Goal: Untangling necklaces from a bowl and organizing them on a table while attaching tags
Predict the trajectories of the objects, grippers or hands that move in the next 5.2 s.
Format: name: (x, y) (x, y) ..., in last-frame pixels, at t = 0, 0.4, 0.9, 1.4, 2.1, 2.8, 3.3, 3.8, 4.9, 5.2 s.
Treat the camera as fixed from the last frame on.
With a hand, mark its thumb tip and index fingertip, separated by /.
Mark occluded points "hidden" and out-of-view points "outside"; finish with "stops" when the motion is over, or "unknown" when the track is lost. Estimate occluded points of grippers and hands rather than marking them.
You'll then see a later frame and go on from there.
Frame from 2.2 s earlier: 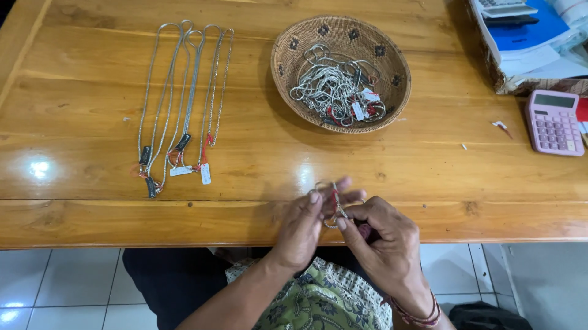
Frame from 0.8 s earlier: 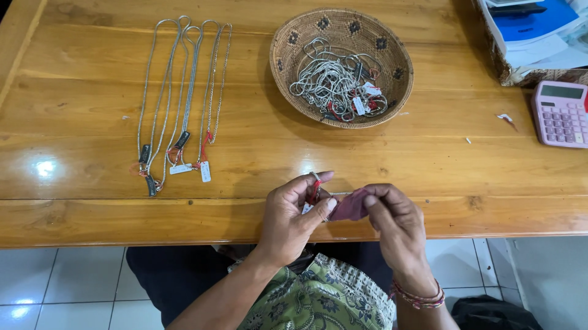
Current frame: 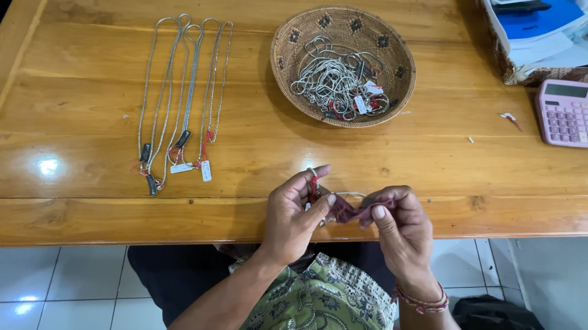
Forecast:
maroon polishing cloth: (354, 210) (336, 217) (339, 214) (339, 209) (338, 210) (362, 196) (343, 197) (351, 206) (340, 217) (340, 220)
left hand: (333, 197)/(329, 166) (327, 193)/(336, 174) (333, 199)/(344, 178) (325, 193)/(330, 198) (328, 196)/(326, 190) (331, 195)/(326, 170) (334, 192)/(331, 169) (343, 204)/(337, 175) (340, 202)/(336, 183) (340, 203)/(336, 181)
right hand: (379, 210)/(378, 203) (353, 219)/(352, 203) (336, 217)/(335, 208) (338, 216)/(337, 226) (347, 220)/(336, 209) (368, 184)/(375, 208) (353, 215)/(345, 198) (347, 211)/(351, 222) (348, 208)/(341, 222) (346, 208)/(337, 221)

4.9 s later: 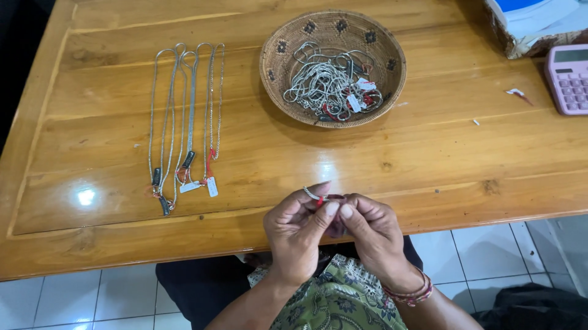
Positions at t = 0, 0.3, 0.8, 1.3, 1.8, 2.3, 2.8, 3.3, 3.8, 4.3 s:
silver chain necklace with tags: (322, 199) (321, 198) (315, 196) (315, 194) (317, 206) (327, 207) (321, 207) (325, 208) (331, 220) (326, 203)
maroon polishing cloth: (336, 220) (336, 223) (331, 221) (329, 209) (336, 202) (337, 227) (343, 219) (338, 221) (354, 208) (332, 218)
left hand: (334, 206)/(328, 187) (335, 207)/(328, 186) (325, 202)/(321, 182) (323, 203)/(324, 185) (308, 192)/(310, 187) (328, 207)/(334, 209) (331, 211)/(337, 225) (326, 206)/(328, 227) (333, 220)/(338, 213) (329, 225)/(311, 239)
right hand: (343, 211)/(339, 225) (341, 211)/(334, 224) (336, 220)/(332, 226) (335, 217)/(342, 212) (329, 226)/(333, 218) (341, 228)/(344, 218) (339, 236)/(341, 231) (346, 231)/(350, 227) (373, 208)/(374, 205) (337, 222)/(338, 221)

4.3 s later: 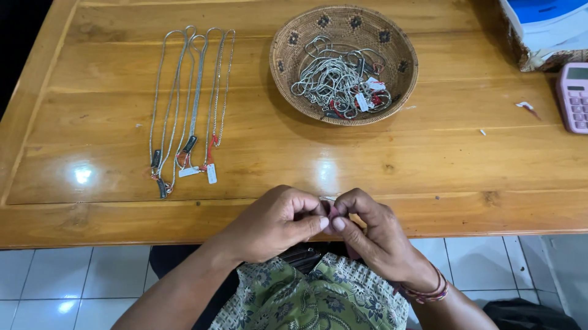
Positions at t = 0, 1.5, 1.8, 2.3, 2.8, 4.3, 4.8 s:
silver chain necklace with tags: (328, 201) (310, 220) (312, 219) (315, 222) (312, 235) hidden (319, 216)
maroon polishing cloth: (333, 216) (318, 232) (330, 214) (318, 231) (312, 258) (304, 259) (298, 258)
left hand: (329, 223)/(310, 236) (308, 219)/(307, 229) (305, 220)/(304, 232) (312, 226)/(290, 236) (308, 239)/(288, 246) (302, 231)/(274, 241) (288, 229)/(260, 237)
right hand: (337, 221)/(338, 220) (324, 225)/(313, 206) (329, 212)/(319, 201) (325, 235)/(320, 213) (318, 238)/(318, 260) (310, 238)/(308, 251) (327, 244)/(305, 226)

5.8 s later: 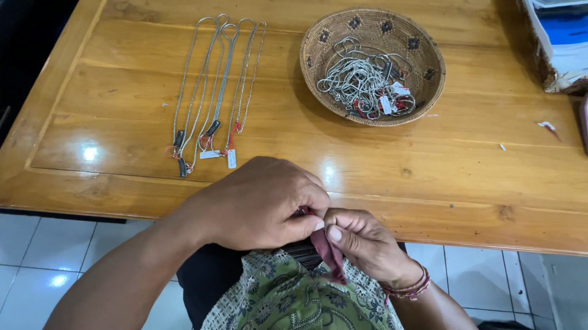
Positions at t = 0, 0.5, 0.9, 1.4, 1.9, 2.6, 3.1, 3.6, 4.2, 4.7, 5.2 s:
silver chain necklace with tags: (330, 213) (322, 216) (331, 199) (343, 164) (343, 169) (339, 183) (355, 182) (367, 183) (356, 194) (339, 182) (299, 164)
maroon polishing cloth: (327, 249) (319, 238) (331, 232) (339, 235) (391, 214) (367, 195) (372, 207) (368, 214) (351, 245) (335, 248) (327, 240)
left hand: (314, 220)/(293, 227) (319, 206)/(283, 209) (313, 177)/(271, 198) (334, 107)/(334, 149) (366, 166)/(364, 149) (365, 180)/(363, 169) (377, 186)/(369, 175) (381, 194)/(375, 184) (365, 178)/(361, 162) (346, 170)/(337, 145) (265, 131)/(274, 106)
right hand: (329, 232)/(328, 251) (330, 224)/(318, 238) (343, 229)/(327, 233) (354, 230)/(340, 222) (419, 222)/(404, 200) (377, 195)/(376, 161) (386, 220)/(391, 176) (370, 211)/(365, 213) (358, 239)/(348, 241) (346, 241)/(328, 240) (334, 239)/(325, 231)

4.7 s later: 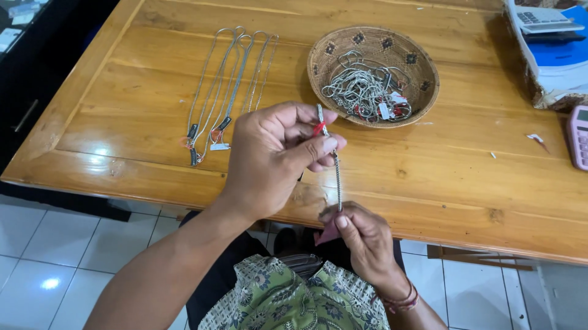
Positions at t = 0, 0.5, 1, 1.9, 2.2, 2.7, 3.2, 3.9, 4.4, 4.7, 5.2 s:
silver chain necklace with tags: (336, 171) (300, 154) (271, 143) (280, 101) (277, 96) (278, 87) (274, 81) stops
maroon polishing cloth: (330, 228) (324, 228) (347, 97) hidden hidden hidden (304, 20) hidden hidden hidden hidden
left hand: (341, 145)/(335, 125) (275, 103)/(283, 86) (206, 154)/(211, 156) (268, 137)/(271, 140) (271, 139)/(265, 126) (273, 138)/(261, 117) (275, 136)/(267, 122) (285, 48)/(283, 40) (286, 47)/(281, 46) (284, 40)/(281, 22) (352, 88)/(346, 82)
right hand: (340, 220)/(324, 222) (330, 228)/(322, 220) (341, 96)/(342, 89) (290, 44)/(291, 49) (295, 40)/(293, 45) (294, 41)/(299, 37) outside/(304, 28) (321, 164)/(330, 164) (323, 160)/(330, 161) (324, 160)/(329, 160) (328, 159)/(334, 159)

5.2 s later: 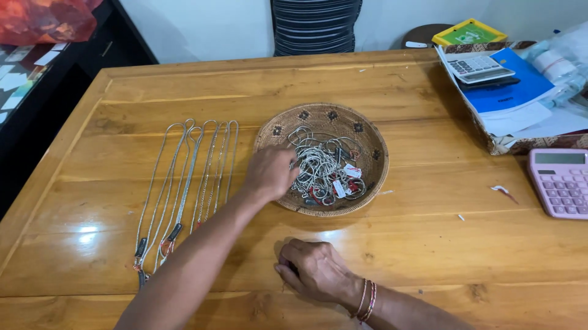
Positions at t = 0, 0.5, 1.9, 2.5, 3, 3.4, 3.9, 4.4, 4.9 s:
maroon polishing cloth: hidden hidden hidden hidden (312, 276) outside (396, 289) (391, 278) outside
silver chain necklace with tags: hidden hidden (335, 169) (346, 158) (290, 277) (298, 314) (312, 280) (292, 314) (263, 316)
left hand: (301, 170)/(295, 163) (288, 169)/(290, 182) (336, 167)/(337, 170) (338, 85)/(327, 98) (308, 259)/(308, 248) (217, 248)/(224, 251) (234, 267)/(246, 281) (247, 295)/(276, 284) (255, 306)/(286, 292)
right hand: (279, 265)/(286, 263) (280, 267)/(288, 264) (283, 270)/(290, 267) (284, 262)/(287, 260) (291, 272)/(293, 264) outside (392, 264)/(387, 265) (400, 279)/(397, 254) outside/(279, 324)

